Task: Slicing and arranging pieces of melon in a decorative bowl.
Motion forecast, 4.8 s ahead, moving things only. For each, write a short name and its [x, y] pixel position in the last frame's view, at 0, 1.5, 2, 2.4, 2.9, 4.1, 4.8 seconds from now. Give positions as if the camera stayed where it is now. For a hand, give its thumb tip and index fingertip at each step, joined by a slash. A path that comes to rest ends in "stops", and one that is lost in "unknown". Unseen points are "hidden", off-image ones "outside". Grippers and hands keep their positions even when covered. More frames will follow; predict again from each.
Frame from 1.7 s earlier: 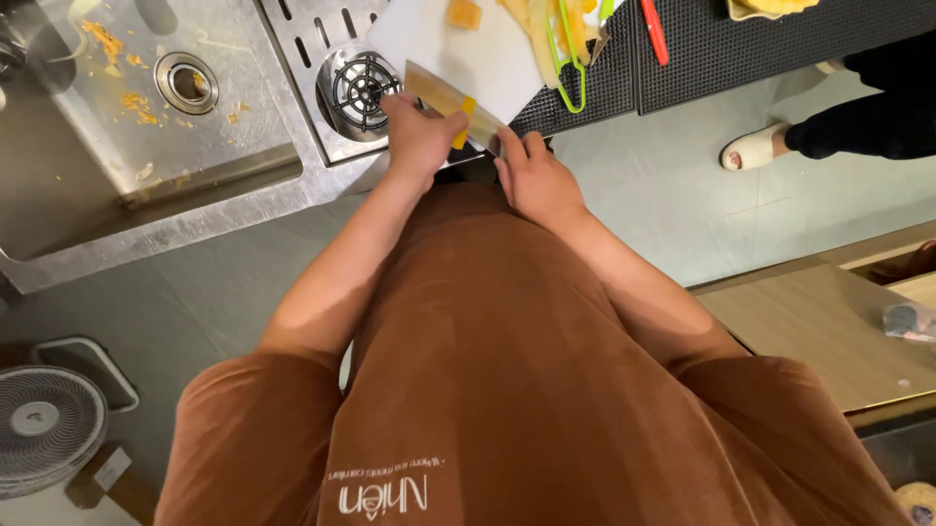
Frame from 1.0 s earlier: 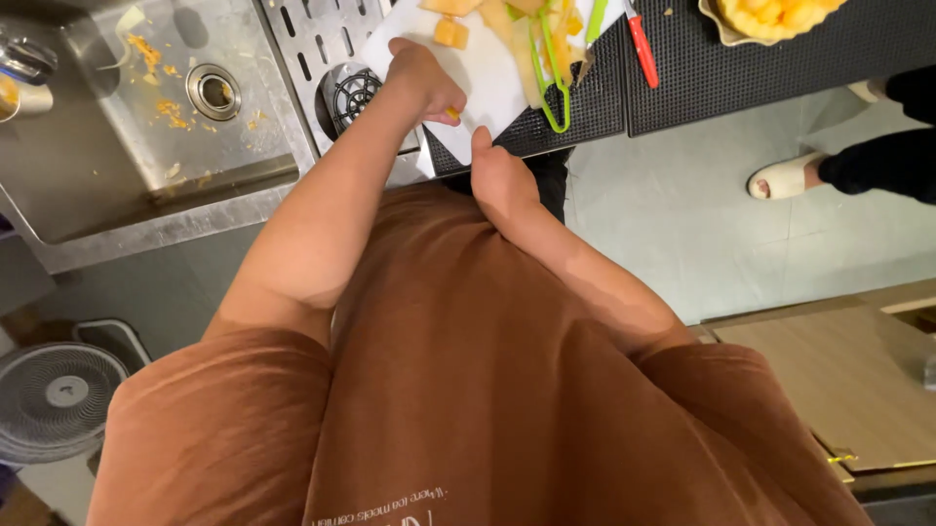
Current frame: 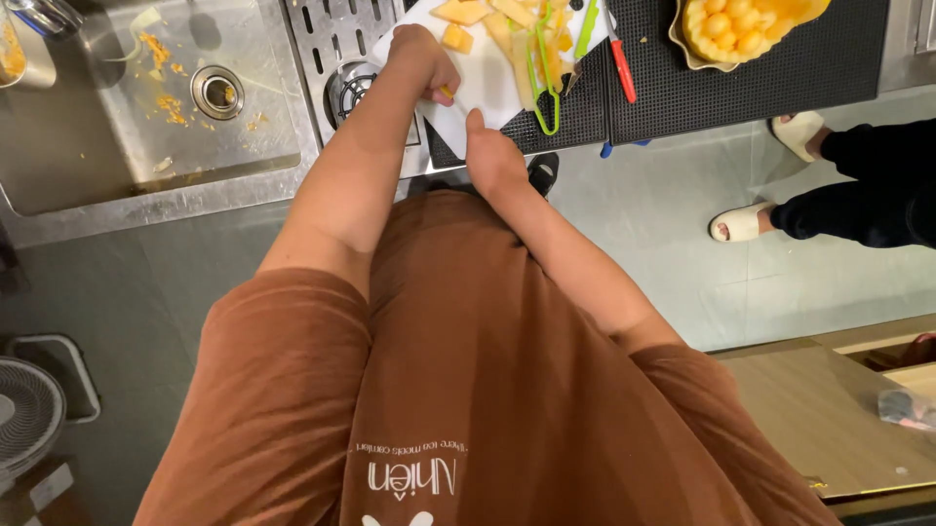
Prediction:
cleaver with wooden handle: [459, 105] [617, 77] [645, 31] [635, 40] outside stops
yellow melon rind strip: [445, 94] [459, 84] [454, 96] [454, 92] [486, 93] outside outside
yellow melon rind strip: hidden [464, 116] [464, 116] [464, 116] [498, 115] outside [781, 7]
left hand: [445, 72]/[448, 74] [467, 77]/[467, 54] [463, 91]/[460, 52] [463, 88]/[461, 54] [493, 86]/[504, 66] outside [735, 6]/outside
right hand: [476, 143]/[479, 124] [602, 144]/[631, 114] [615, 88]/[649, 56] [599, 94]/[633, 63] [503, 100]/[502, 94] [764, 10]/[773, 9] [748, 22]/[757, 3]

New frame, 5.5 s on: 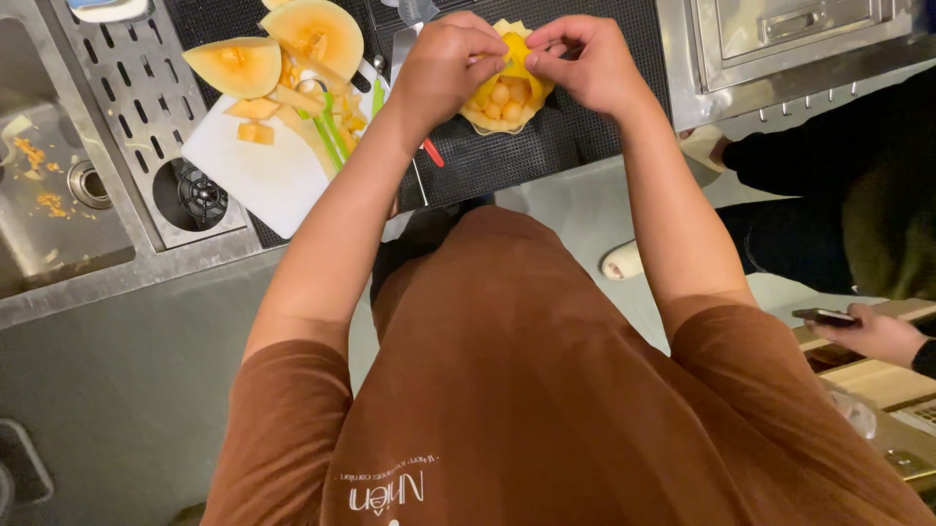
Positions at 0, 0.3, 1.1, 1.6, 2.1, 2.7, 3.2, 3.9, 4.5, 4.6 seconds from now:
red-handled paring knife: [431, 150] [431, 150] [431, 150] [431, 150] [431, 150] [431, 150] [439, 191] [470, 203] [379, 276] [360, 278]
yellow melon rind strip: [500, 56] [496, 58] [484, 47] [413, 68] [253, 259] [194, 243] stops
yellow melon rind strip: [525, 61] [523, 63] [525, 55] [512, 51] [315, 248] [304, 242] [304, 242] [304, 242] [316, 228] [315, 223]
left hand: [499, 63]/[503, 51] [492, 61]/[499, 49] [494, 54]/[500, 26] [456, 76]/[454, 47] [291, 224]/[287, 224] [280, 212]/[273, 208] [322, 246]/[314, 228] [296, 246]/[301, 226] [311, 231]/[312, 229] [313, 217]/[317, 219]
right hand: [532, 62]/[530, 49] [533, 62]/[531, 51] [537, 54]/[534, 48] [537, 53]/[538, 49] [341, 240]/[353, 235] [492, 191]/[499, 178] [489, 183]/[490, 175] [547, 207]/[548, 209] [511, 224]/[513, 224] [474, 220]/[479, 219]

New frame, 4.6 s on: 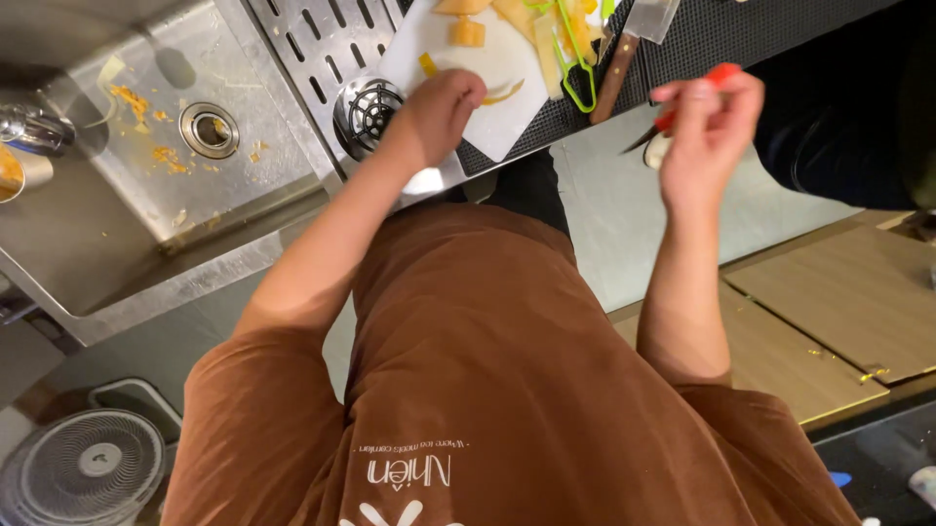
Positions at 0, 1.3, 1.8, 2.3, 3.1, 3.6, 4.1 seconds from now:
red-handled paring knife: [676, 115] [537, 81] [540, 92] [515, 102] [533, 121] [462, 90] [463, 88]
yellow melon rind strip: [497, 95] [477, 67] [473, 68] [455, 74] stops
left hand: [471, 101]/[476, 103] [474, 99]/[479, 76] [477, 85]/[465, 66] [473, 98]/[462, 82] [473, 105]/[463, 92] [472, 101]/[459, 90] [471, 100]/[454, 91]
right hand: [700, 83]/[707, 82] [579, 114]/[580, 98] [573, 129]/[576, 115] [571, 140]/[570, 118] [582, 159]/[582, 143] [527, 136]/[515, 113] [522, 129]/[510, 104]

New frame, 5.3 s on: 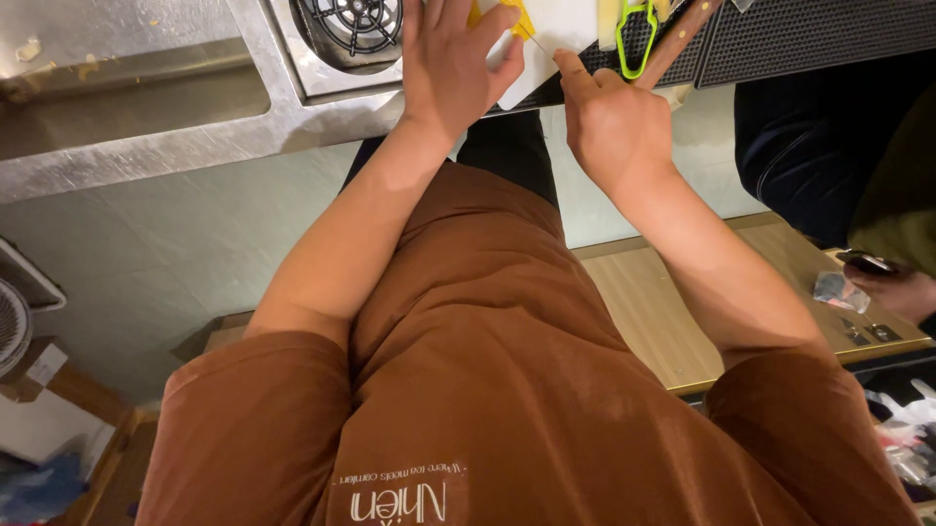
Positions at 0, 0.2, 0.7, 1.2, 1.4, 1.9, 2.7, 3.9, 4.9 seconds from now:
red-handled paring knife: [547, 53] [546, 52] [550, 55] [581, 74] [574, 85] [559, 64] [546, 64] [520, 10] [523, 11]
yellow melon rind strip: [521, 20] [519, 22] [517, 23] [511, 24] [521, 21] [539, 13] [530, 12] outside outside
left hand: [514, 34]/[508, 17] [513, 34]/[506, 18] [511, 35]/[503, 14] [499, 35]/[498, 26] [501, 24]/[504, 14] [530, 1]/outside [536, 11]/[530, 11] outside outside
right hand: [572, 82]/[568, 48] [573, 82]/[567, 49] [582, 84]/[576, 49] [600, 106]/[596, 72] [581, 125]/[585, 80] [558, 108]/[570, 62] [534, 118]/[559, 69] [509, 63]/[535, 21] [512, 66]/[534, 29]

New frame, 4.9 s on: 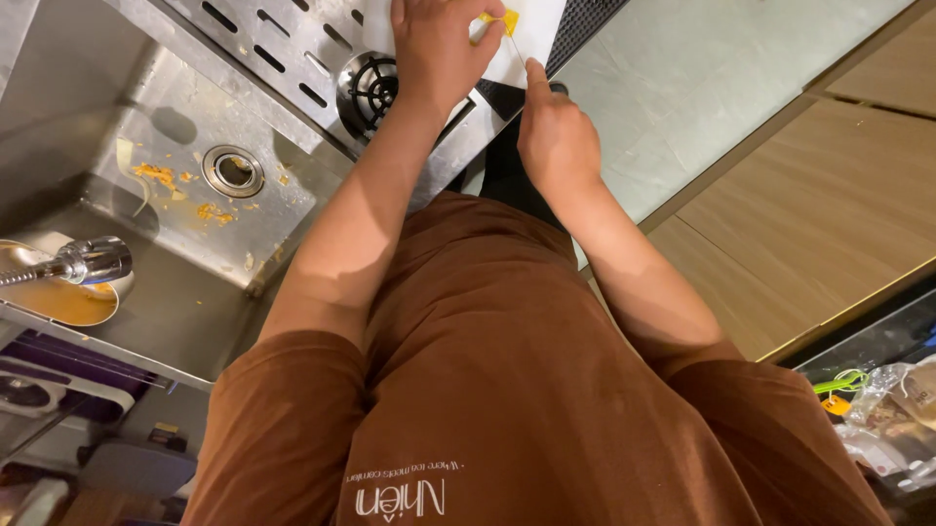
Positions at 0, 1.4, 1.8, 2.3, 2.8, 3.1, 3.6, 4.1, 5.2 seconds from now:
red-handled paring knife: [521, 57] [532, 59] [545, 60] [522, 87] [510, 79] [506, 93] [495, 103] [491, 101] [489, 96]
left hand: [498, 23]/[495, 17] [485, 29]/outside [477, 33]/[478, 1] [436, 52]/[425, 12] [433, 68]/[415, 41] [434, 83]/[409, 55] [445, 92]/[424, 56] [454, 88]/[426, 46] [444, 85]/[424, 57]
right hand: [534, 102]/[538, 61] [542, 105]/[549, 67] [548, 99]/[560, 64] [533, 114]/[531, 81] [534, 113]/[530, 79] [532, 122]/[530, 97] [510, 124]/[503, 98] [505, 117]/[500, 91] [505, 112]/[504, 88]

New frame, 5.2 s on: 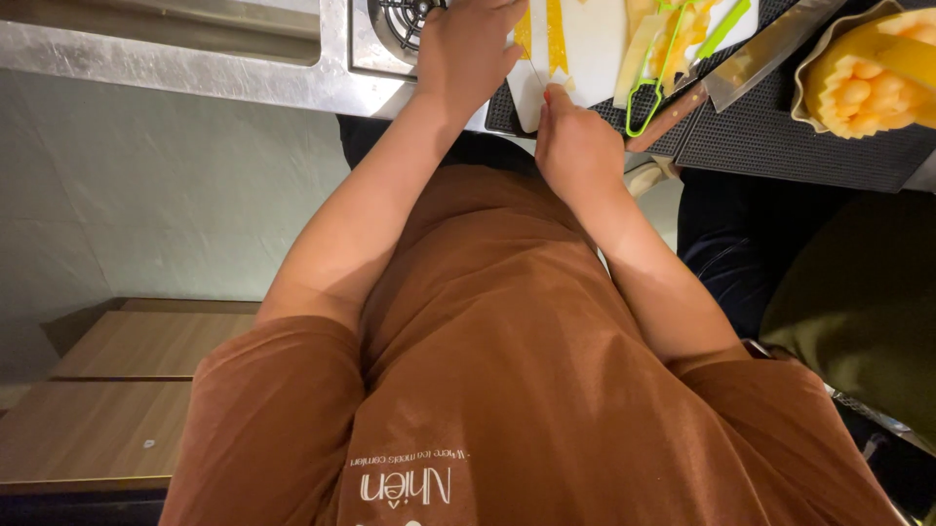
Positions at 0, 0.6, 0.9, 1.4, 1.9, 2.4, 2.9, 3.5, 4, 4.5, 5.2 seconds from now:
red-handled paring knife: [543, 88] [541, 90] [548, 96] [564, 108] [582, 116] [582, 100] [579, 93] [579, 92] [575, 93] [577, 96] [620, 138]
yellow melon rind strip: [522, 32] [522, 32] [522, 32] [519, 36] [539, 31] [564, 23] [562, 31] [551, 28] [562, 47] [566, 38] [547, 27]
left hand: [506, 45]/[515, 6] [504, 46]/[511, 2] [504, 43]/outside [515, 38]/[534, 9] [532, 14]/[552, 8] [553, 21]/[558, 16] [540, 50]/[567, 32] [535, 57]/[563, 36] [544, 48]/[553, 40] [556, 31]/[550, 40] [536, 27]/outside
right hand: [548, 111]/[556, 92] [553, 114]/[559, 94] [557, 121]/[563, 101] [565, 132]/[571, 110] [577, 135]/[582, 115] [576, 118]/[583, 103] [576, 113]/[586, 93] [577, 112]/[588, 94] [576, 114]/[589, 94] [581, 114]/[591, 95] [605, 155]/[627, 136]

